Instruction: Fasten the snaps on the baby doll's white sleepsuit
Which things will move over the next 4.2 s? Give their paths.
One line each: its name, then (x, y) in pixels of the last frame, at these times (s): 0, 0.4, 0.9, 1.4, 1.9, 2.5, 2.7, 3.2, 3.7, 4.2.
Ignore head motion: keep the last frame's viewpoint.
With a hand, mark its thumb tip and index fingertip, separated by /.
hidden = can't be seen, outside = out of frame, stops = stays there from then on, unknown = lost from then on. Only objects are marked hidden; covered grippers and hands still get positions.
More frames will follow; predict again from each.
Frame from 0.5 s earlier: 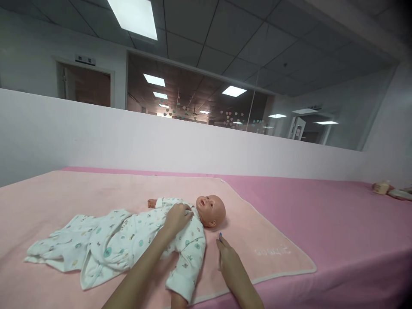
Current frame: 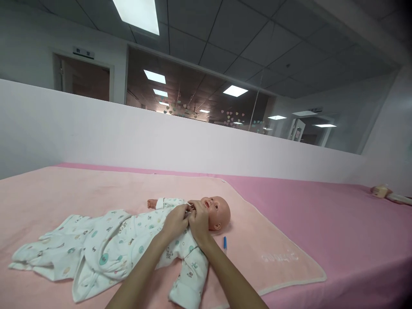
white patterned baby sleepsuit: (124, 245) (124, 245) (124, 243) (125, 243) (128, 242) (129, 241) (130, 241) (131, 242) (130, 241) (134, 242)
left hand: (187, 216)/(191, 213) (190, 212)/(192, 214) (192, 209)/(193, 214) (189, 214)/(196, 213) (192, 212)/(194, 214) (183, 216)/(184, 218) (179, 221)/(179, 222) (180, 222)/(179, 223) (178, 219)/(179, 222) (177, 215)/(175, 221)
right hand: (194, 210)/(186, 201) (199, 214)/(192, 208) (196, 216)/(191, 209) (197, 218)/(192, 209) stops

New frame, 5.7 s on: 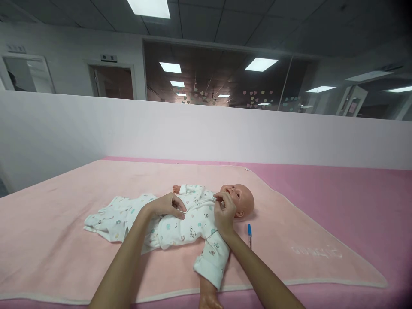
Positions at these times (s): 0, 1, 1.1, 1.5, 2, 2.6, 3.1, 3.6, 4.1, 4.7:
left hand: (184, 219)/(186, 215) (182, 211)/(185, 210) (182, 210)/(185, 210) (184, 211)/(184, 207) (189, 198)/(188, 201) (210, 204)/(210, 204) (196, 186)/(197, 198) (194, 185)/(195, 197) (193, 186)/(191, 199) (193, 181)/(195, 180)

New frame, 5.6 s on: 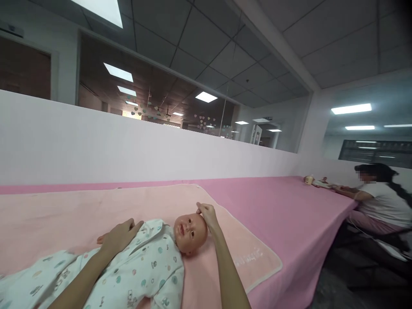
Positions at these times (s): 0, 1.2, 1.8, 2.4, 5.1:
white patterned baby sleepsuit: (97, 276) (66, 296) (65, 298) (72, 291) (78, 295)
left hand: (143, 220)/(133, 232) (143, 225)/(143, 226) (151, 226)/(153, 233) (146, 217)/(149, 222) (152, 231)/(155, 236)
right hand: (197, 204)/(196, 211) (195, 209)/(189, 213) (202, 207)/(197, 210) (155, 224)/(153, 229) unknown

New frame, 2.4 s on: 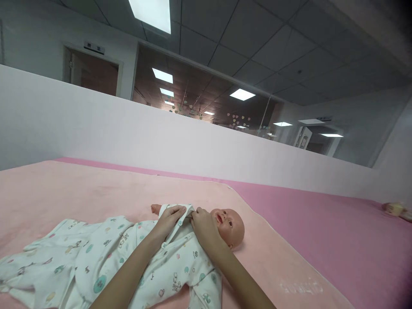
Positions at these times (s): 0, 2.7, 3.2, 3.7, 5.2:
white patterned baby sleepsuit: (127, 257) (132, 262) (132, 263) stops
left hand: (188, 207)/(189, 213) (193, 223)/(194, 228) stops

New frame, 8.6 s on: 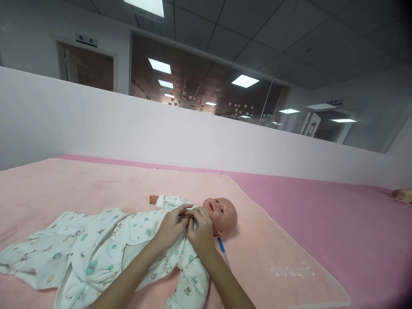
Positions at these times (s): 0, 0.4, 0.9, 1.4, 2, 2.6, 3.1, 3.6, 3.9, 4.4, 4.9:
left hand: (186, 219)/(194, 204) (186, 219)/(194, 208) (190, 217)/(197, 210) (191, 219)/(195, 215) (190, 218)/(197, 213) (189, 219)/(198, 208) (190, 217)/(195, 205) stops

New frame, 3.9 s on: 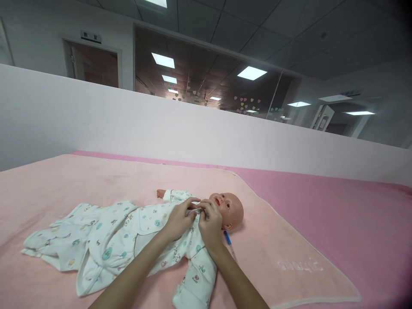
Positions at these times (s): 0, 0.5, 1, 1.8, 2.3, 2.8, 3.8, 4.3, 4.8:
left hand: (196, 211)/(202, 200) (195, 210)/(200, 200) (192, 209)/(199, 200) (174, 204)/(178, 200) (185, 231)/(186, 218) (183, 220)/(186, 217) (180, 219)/(184, 221) (172, 215)/(179, 222) (181, 215)/(181, 220)
right hand: (206, 212)/(197, 208) (203, 214)/(196, 208) (203, 217)/(195, 208) (197, 218)/(188, 213) (194, 219)/(186, 215) (191, 216)/(188, 216) (189, 215)/(186, 216) (191, 213)/(187, 214) (186, 219)/(183, 215)

